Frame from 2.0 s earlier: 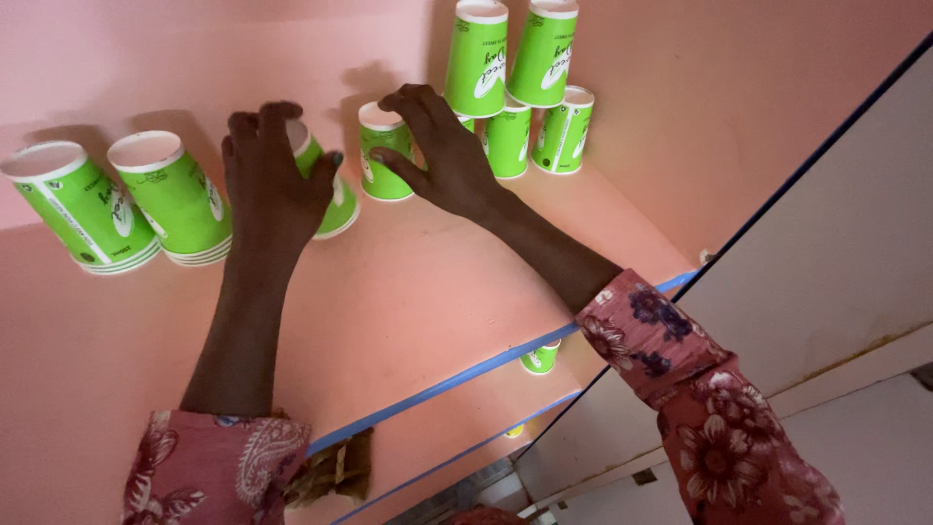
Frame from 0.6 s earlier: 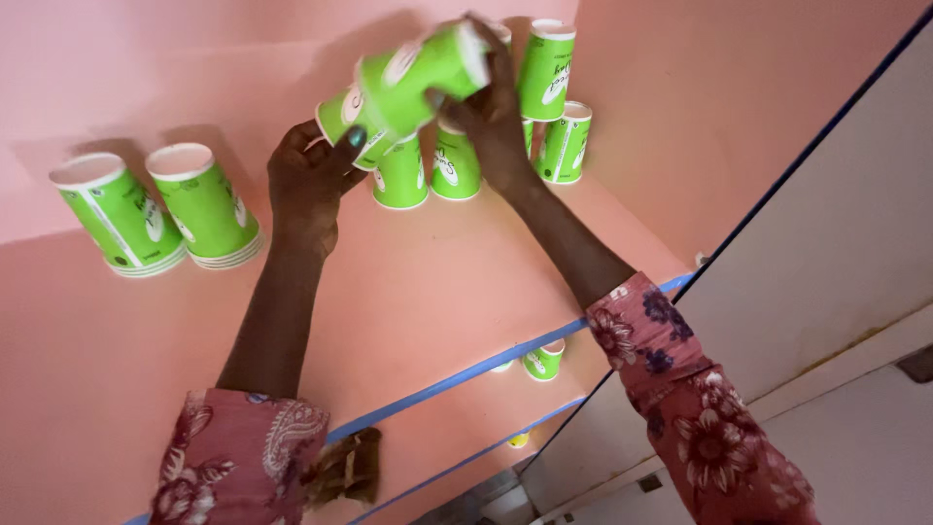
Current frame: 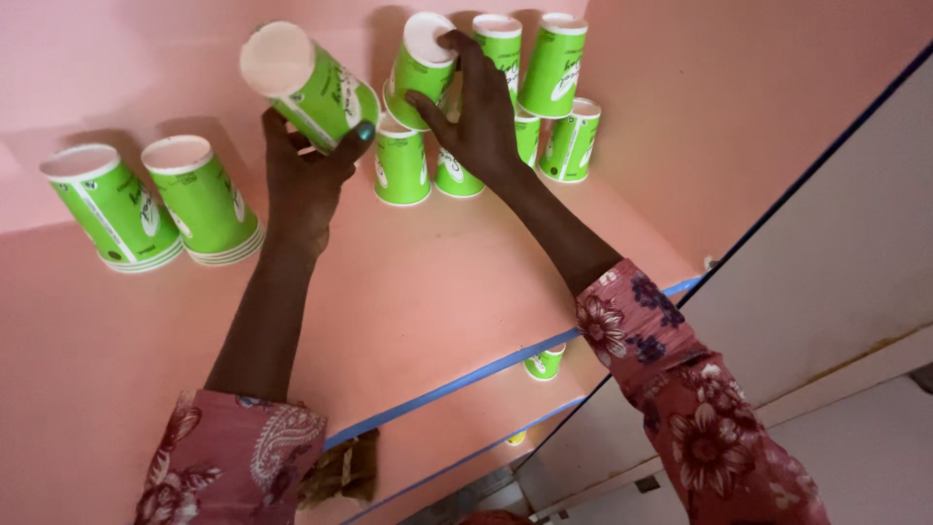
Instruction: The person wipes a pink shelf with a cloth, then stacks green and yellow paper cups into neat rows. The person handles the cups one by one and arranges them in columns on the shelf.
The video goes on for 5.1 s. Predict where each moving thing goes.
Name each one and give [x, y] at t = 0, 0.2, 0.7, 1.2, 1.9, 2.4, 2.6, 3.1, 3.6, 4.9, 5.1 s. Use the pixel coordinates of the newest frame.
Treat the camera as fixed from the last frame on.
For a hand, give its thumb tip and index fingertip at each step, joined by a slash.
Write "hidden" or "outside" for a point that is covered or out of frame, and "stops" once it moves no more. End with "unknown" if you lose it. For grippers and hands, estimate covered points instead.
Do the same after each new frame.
green paper cup: [311, 90] [322, 95] [329, 96] [356, 125] [318, 181] [307, 174] [312, 175] [317, 164] [313, 162] [314, 176] [311, 178]
stack of green paper cups: [203, 200] [203, 200] [203, 200] [203, 200] [203, 200] [203, 200] [232, 244] [206, 180] [212, 185] [249, 190] [251, 189]
left hand: [362, 140]/[305, 107] [373, 136]/[318, 115] [377, 145]/[319, 115] [371, 172]/[309, 102] [238, 162]/[173, 102] [227, 184]/[178, 125] [221, 188]/[170, 128] [233, 133]/[153, 93] [226, 132]/[153, 86] [281, 211]/[171, 123] [281, 205]/[184, 134]
right hand: [412, 97]/[448, 31] [417, 91]/[445, 31] [424, 79]/[450, 20] [359, 169]/[378, 73] [342, 201]/[325, 139] [360, 208]/[319, 185] [363, 206]/[311, 182] [356, 191]/[332, 142] [362, 169]/[344, 137] [342, 162]/[316, 139] [328, 172]/[298, 132]

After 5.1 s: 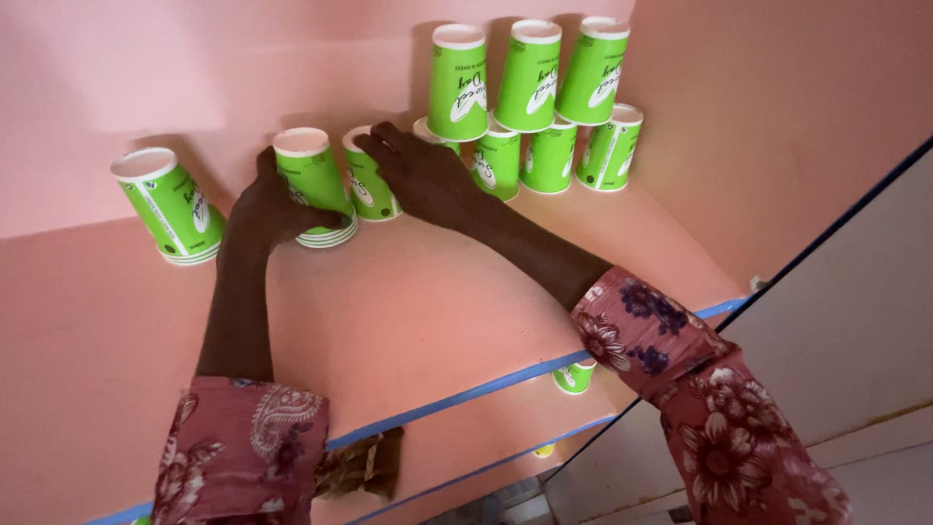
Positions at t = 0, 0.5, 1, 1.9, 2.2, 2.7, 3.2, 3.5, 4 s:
stack of green paper cups: [315, 187] [327, 128] [237, 96] [286, 147] [303, 192] [274, 193] stops
green paper cup: hidden [390, 185] [372, 117] [440, 49] [397, 51] [436, 46] [421, 68] [397, 81] [369, 80]
left hand: [337, 204]/[258, 138] [364, 155]/[310, 103] [295, 100]/[217, 89] [328, 189]/[246, 132] [337, 206]/[250, 141] [390, 167]/[381, 118] [373, 156]/[373, 127] [414, 162]/[330, 61] [394, 130]/[334, 71]
right hand: [382, 174]/[359, 137] [353, 208]/[367, 107] [391, 163]/[399, 80] [417, 90]/outside [381, 94]/outside [416, 76]/outside [403, 107]/outside [385, 133]/[407, 23] [460, 41]/outside

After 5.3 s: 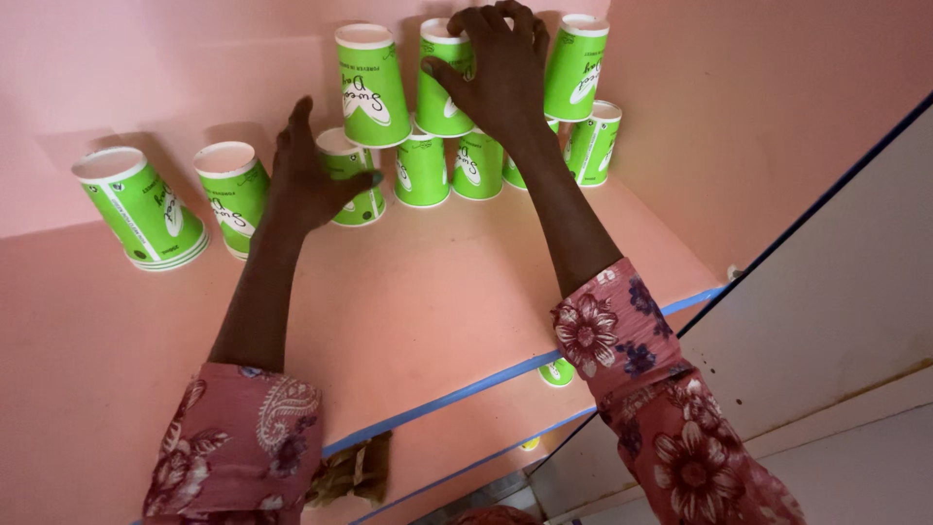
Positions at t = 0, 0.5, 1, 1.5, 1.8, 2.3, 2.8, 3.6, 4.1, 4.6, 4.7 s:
stack of green paper cups: [235, 197] [235, 197] [235, 197] [235, 197] [235, 197] [235, 197] [258, 206] [359, 118] [308, 100] [199, 81] [179, 73]
green paper cup: hidden hidden hidden hidden hidden hidden hidden hidden [346, 94] [326, 17] [305, 38]
left hand: [377, 183]/[299, 95] [354, 186]/[307, 108] [365, 188]/[304, 110] [351, 165]/[296, 71] [283, 133]/[233, 60] [280, 167]/[214, 103] [271, 191]/[198, 142] [269, 81]/[298, 123] [284, 104]/[289, 85] [139, 94]/[171, 70] [125, 115]/[147, 87]
right hand: [429, 66]/[458, 30] [427, 65]/[457, 22] [424, 59]/[457, 3] [552, 3]/outside [555, 45]/[598, 18] [561, 32]/outside [465, 42]/outside [344, 136]/[389, 61] [353, 134]/[395, 26] [347, 11]/outside [305, 45]/outside

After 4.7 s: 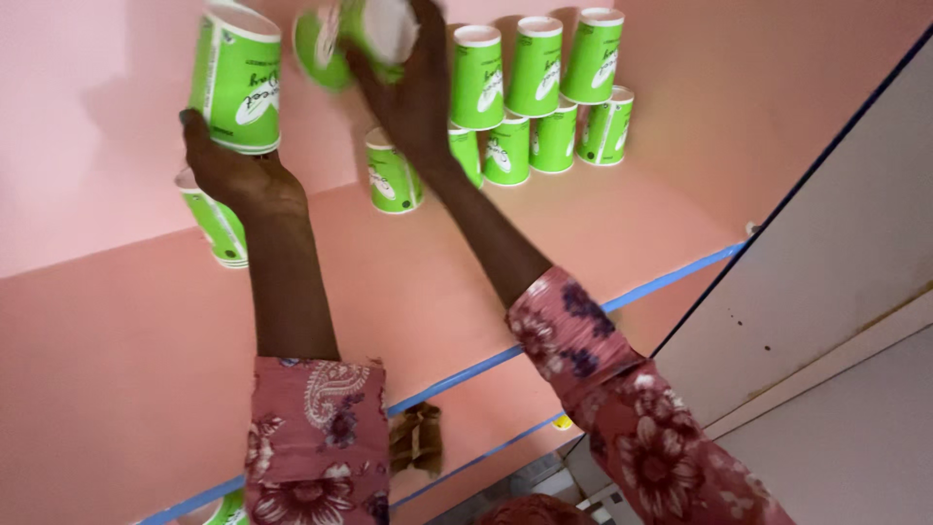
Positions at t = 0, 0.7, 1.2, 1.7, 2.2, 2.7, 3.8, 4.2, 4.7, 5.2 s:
green paper cup: [391, 175] [376, 185] [360, 197] [320, 183] stops
stack of green paper cups: [238, 79] [292, 137] [294, 139] [292, 135] [288, 135] [286, 138] [294, 156] [355, 270] stops
stack of green paper cups: [216, 223] [216, 223] [216, 223] [216, 223] [216, 223] [216, 223] [216, 223] [216, 223] [231, 202] [205, 193]
green paper cup: [350, 39] [343, 195] [333, 196] [334, 192] [345, 190] [349, 194] [355, 200] [355, 176] [343, 180] [340, 182]
green paper cup: hidden hidden hidden hidden hidden hidden [363, 56] [359, 90] [357, 106] [355, 106]
left hand: [184, 121]/[199, 96] [239, 153]/[254, 140] [243, 153]/[259, 141] [239, 153]/[254, 140] [240, 154]/[252, 144] [236, 153]/[250, 142] [264, 146]/[282, 144] [376, 201]/[335, 144] [370, 210]/[336, 154] [358, 198]/[310, 146]
right hand: [348, 47]/outside [346, 195]/[347, 155] [372, 161]/[356, 144] [351, 176]/[335, 140] [357, 158]/[347, 143] [360, 170]/[354, 156] [371, 51]/[400, 5] [349, 101]/[375, 36] [348, 110]/[370, 57] [346, 113]/[371, 46]

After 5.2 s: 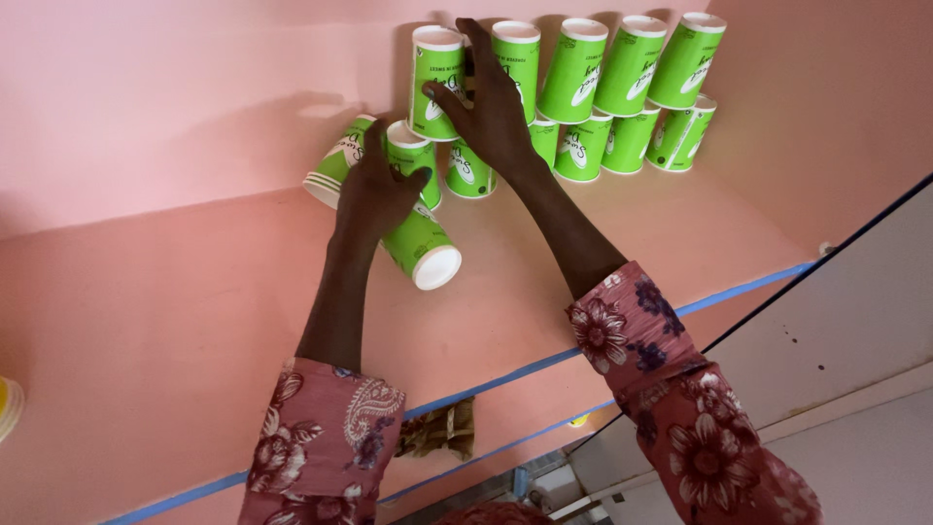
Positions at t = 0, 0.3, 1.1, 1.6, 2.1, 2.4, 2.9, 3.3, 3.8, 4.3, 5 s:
stack of green paper cups: [423, 248] [423, 248] [414, 263] [362, 140] [397, 122] [421, 115] [485, 70] [499, 86] [449, 129] [346, 164] [349, 165]
stack of green paper cups: [338, 163] [352, 179] [352, 179] [352, 179] [357, 178] [361, 153] [383, 52] [328, 50] [277, 141] [253, 180] [284, 198]
green paper cup: [437, 83] [432, 85] [429, 82] [451, 62] stops
left hand: [424, 178]/[381, 120] [426, 180]/[391, 143] [439, 204]/[411, 176] [316, 118]/[326, 99] [364, 168]/[315, 128] [371, 198]/[310, 146] [318, 110]/[273, 88] [267, 73]/[235, 54] [302, 186]/[217, 144] [301, 216]/[221, 164] [315, 245]/[266, 177]
right hand: [426, 90]/[462, 21] [422, 90]/[460, 21] [424, 94]/[462, 20] [361, 181]/[368, 79] [372, 148]/[398, 55] [371, 142]/[404, 47] [382, 119]/[426, 23] [403, 128]/[456, 31] [401, 160]/[434, 70] [335, 173]/[343, 112] [361, 182]/[362, 126]

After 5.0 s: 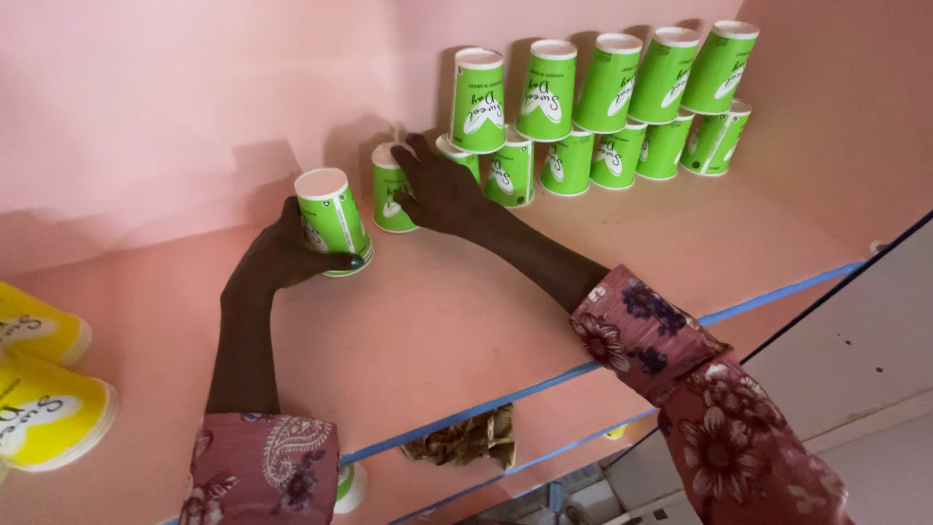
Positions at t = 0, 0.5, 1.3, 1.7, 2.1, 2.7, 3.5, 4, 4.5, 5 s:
stack of green paper cups: [394, 188] [413, 200] [413, 200] [413, 200] [413, 200] [417, 189] [395, 199] [407, 198] stops
stack of green paper cups: [334, 222] [363, 198] [333, 176] [309, 175] [355, 264] stops
green paper cup: hidden hidden [379, 151] [422, 77] [425, 82] [425, 91] [436, 88] [425, 110] [422, 115] [415, 111]
left hand: [357, 264]/[310, 202] [381, 243]/[338, 168] [345, 192]/[338, 178] [267, 180]/[271, 164] [332, 197]/[308, 166] [378, 179]/[381, 168] [377, 187]/[364, 166] [383, 188]/[377, 160] stops
right hand: [398, 202]/[397, 149] [368, 187]/[371, 119] [383, 145]/[397, 102] [433, 84]/[465, 42] [427, 94]/[455, 37] [421, 109]/[452, 47] [434, 108]/[462, 46] [419, 124]/[436, 66] [422, 123]/[436, 61] [428, 141]/[441, 84]

